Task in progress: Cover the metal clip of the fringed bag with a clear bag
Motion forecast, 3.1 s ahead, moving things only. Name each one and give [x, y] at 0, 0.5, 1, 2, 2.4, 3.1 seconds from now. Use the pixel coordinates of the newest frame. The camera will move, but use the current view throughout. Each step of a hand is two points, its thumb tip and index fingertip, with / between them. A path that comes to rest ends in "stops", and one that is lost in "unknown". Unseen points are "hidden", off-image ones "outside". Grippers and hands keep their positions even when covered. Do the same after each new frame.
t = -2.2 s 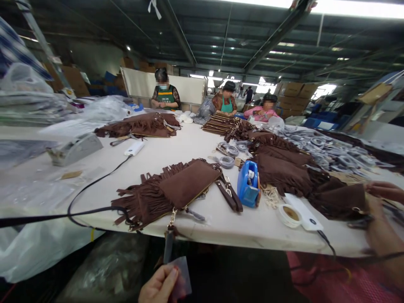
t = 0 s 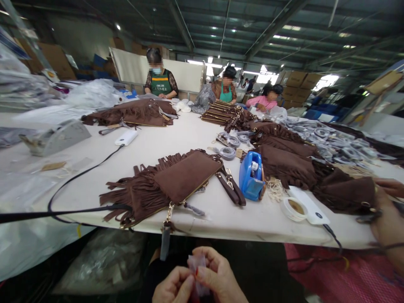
small clear plastic bag: [198, 274] [200, 274] [199, 281] outside outside outside
right hand: [197, 276]/[194, 261] [193, 279]/[196, 278] [193, 281]/[194, 289] outside/[189, 291] outside/[189, 302] outside

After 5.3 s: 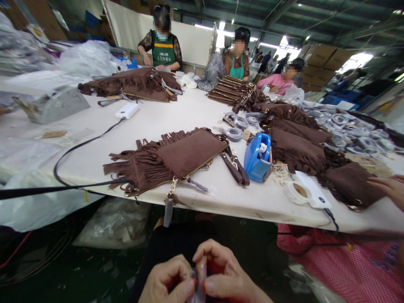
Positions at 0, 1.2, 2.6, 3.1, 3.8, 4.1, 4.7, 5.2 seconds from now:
small clear plastic bag: [199, 282] [197, 285] [190, 256] [196, 230] [175, 188] [177, 187] stops
plastic-wrapped strap with metal clip: [169, 210] [169, 210] [169, 210] [169, 227] [163, 220] [163, 217] [173, 216] [173, 217]
left hand: [191, 282]/[182, 295] [184, 294]/[189, 292] [175, 248]/[172, 263] [177, 200]/[171, 197] [170, 187]/[175, 195] [171, 189]/[176, 196] [170, 192]/[173, 193] [172, 194]/[175, 196]
right hand: [204, 293]/[195, 264] [211, 287]/[208, 259] [197, 241]/[202, 245] [205, 222]/[206, 228] [176, 189]/[179, 194] [178, 189]/[180, 193] [182, 194]/[180, 193] [177, 191]/[177, 194]

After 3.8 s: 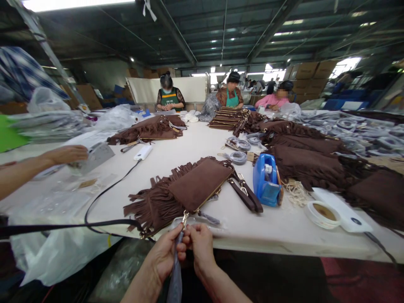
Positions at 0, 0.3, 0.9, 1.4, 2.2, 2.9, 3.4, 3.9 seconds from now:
plastic-wrapped strap with metal clip: [177, 263] [177, 260] [187, 258] [187, 258] [186, 260] [160, 278] [180, 247] [175, 266]
left hand: [182, 224]/[188, 233] [183, 226]/[189, 233] [183, 229]/[185, 231] [185, 231]/[187, 233] [187, 231]/[183, 227] [183, 233]/[186, 223] [187, 237]/[181, 225] [190, 227]/[191, 233]

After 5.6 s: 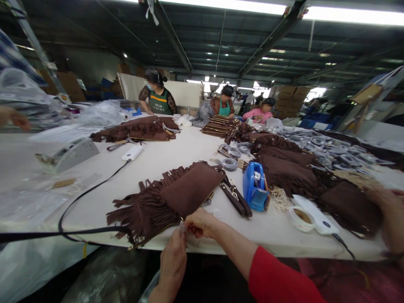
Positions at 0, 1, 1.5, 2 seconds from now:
right hand: [184, 226]/[187, 225] [258, 181]/[260, 187] [266, 197]/[263, 203] [253, 213]/[251, 218]

